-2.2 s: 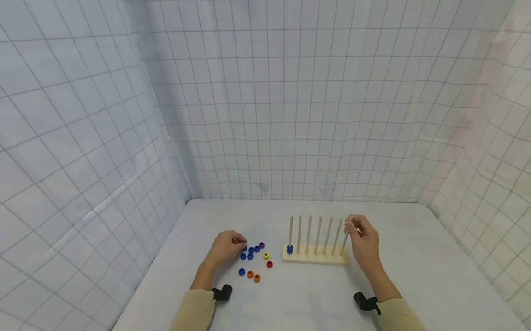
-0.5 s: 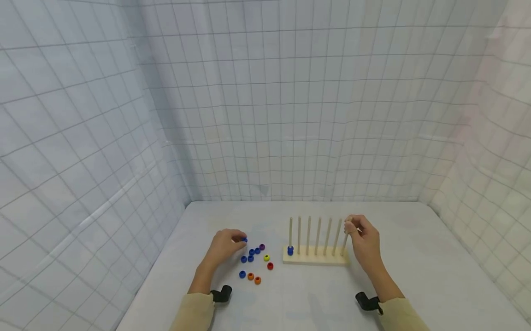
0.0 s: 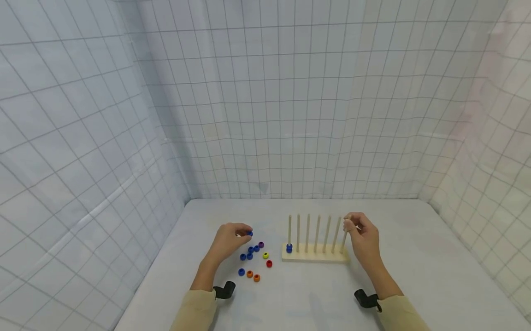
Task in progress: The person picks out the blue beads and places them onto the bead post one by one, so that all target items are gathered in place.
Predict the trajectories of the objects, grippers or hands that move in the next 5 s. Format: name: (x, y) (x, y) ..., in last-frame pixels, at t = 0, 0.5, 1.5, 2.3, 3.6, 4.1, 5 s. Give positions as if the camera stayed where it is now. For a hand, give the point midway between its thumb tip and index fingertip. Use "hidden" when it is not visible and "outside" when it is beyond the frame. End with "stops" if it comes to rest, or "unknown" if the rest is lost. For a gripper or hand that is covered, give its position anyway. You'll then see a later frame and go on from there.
blue bead: (250, 234) (256, 229) (270, 221) (282, 216) (290, 216) stops
left hand: (244, 233) (250, 230) (264, 222) (276, 216) (284, 215) stops

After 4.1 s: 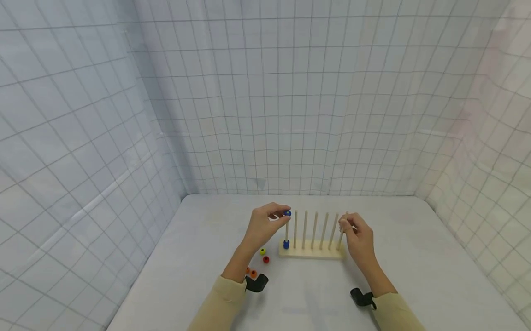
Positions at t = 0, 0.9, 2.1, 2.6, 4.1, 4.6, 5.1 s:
blue bead: (288, 213) (288, 215) (288, 218) (288, 218) (288, 224) (287, 226) (287, 228)
left hand: (282, 213) (282, 214) (281, 217) (282, 218) (280, 224) stops

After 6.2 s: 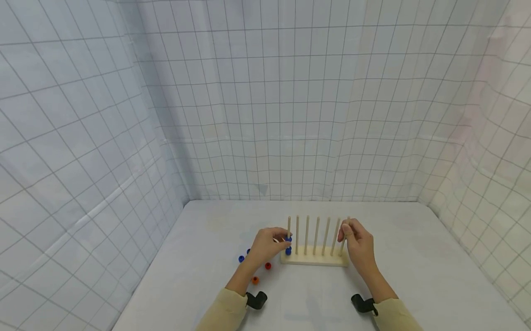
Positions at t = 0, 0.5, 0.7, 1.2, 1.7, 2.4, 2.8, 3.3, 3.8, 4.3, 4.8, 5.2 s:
left hand: (283, 239) (282, 242) (282, 242) (282, 246) (283, 244) (274, 240) (264, 241) (242, 245) (235, 256) stops

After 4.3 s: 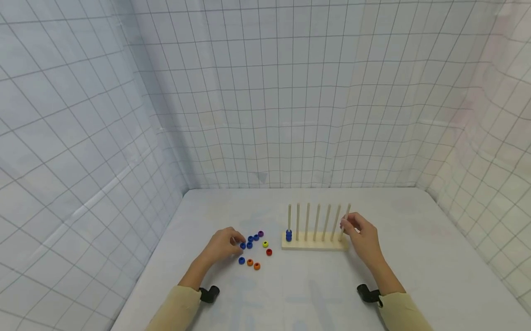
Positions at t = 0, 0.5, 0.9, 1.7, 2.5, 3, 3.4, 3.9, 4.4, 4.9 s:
blue bead: (243, 246) (241, 244) (241, 242) (243, 234) (247, 232) (254, 228) (259, 224) (264, 221) (270, 216) (276, 213)
left hand: (236, 247) (235, 245) (235, 244) (236, 235) (241, 234) (248, 229) (253, 225) (257, 221) (263, 216) (268, 213)

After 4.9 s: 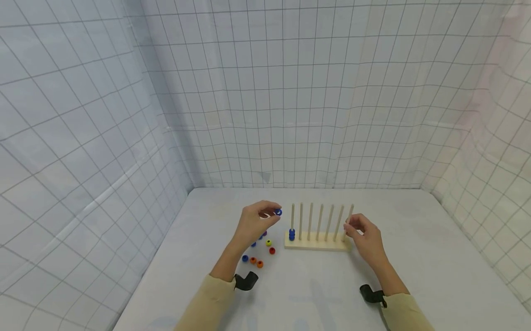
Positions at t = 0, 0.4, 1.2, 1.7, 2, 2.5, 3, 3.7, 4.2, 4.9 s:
blue bead: (279, 212) (284, 208) (293, 203) (292, 204) (293, 205) (293, 206) (293, 208) (293, 211) (293, 213) (292, 218)
left hand: (272, 212) (276, 208) (285, 203) (286, 204) (286, 204) (287, 206) (287, 208) (286, 210) (285, 212) (285, 217)

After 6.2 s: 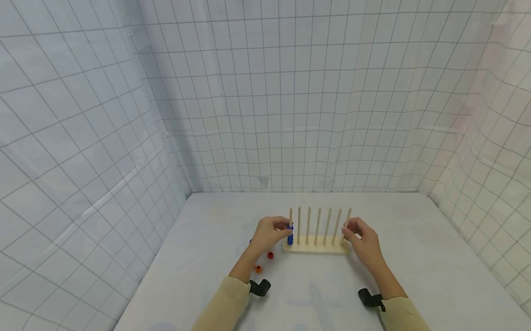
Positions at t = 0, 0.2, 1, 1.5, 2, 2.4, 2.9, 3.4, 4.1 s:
left hand: (284, 228) (284, 229) (284, 233) (284, 234) (285, 233) (283, 232) (273, 228) (263, 226) (248, 237)

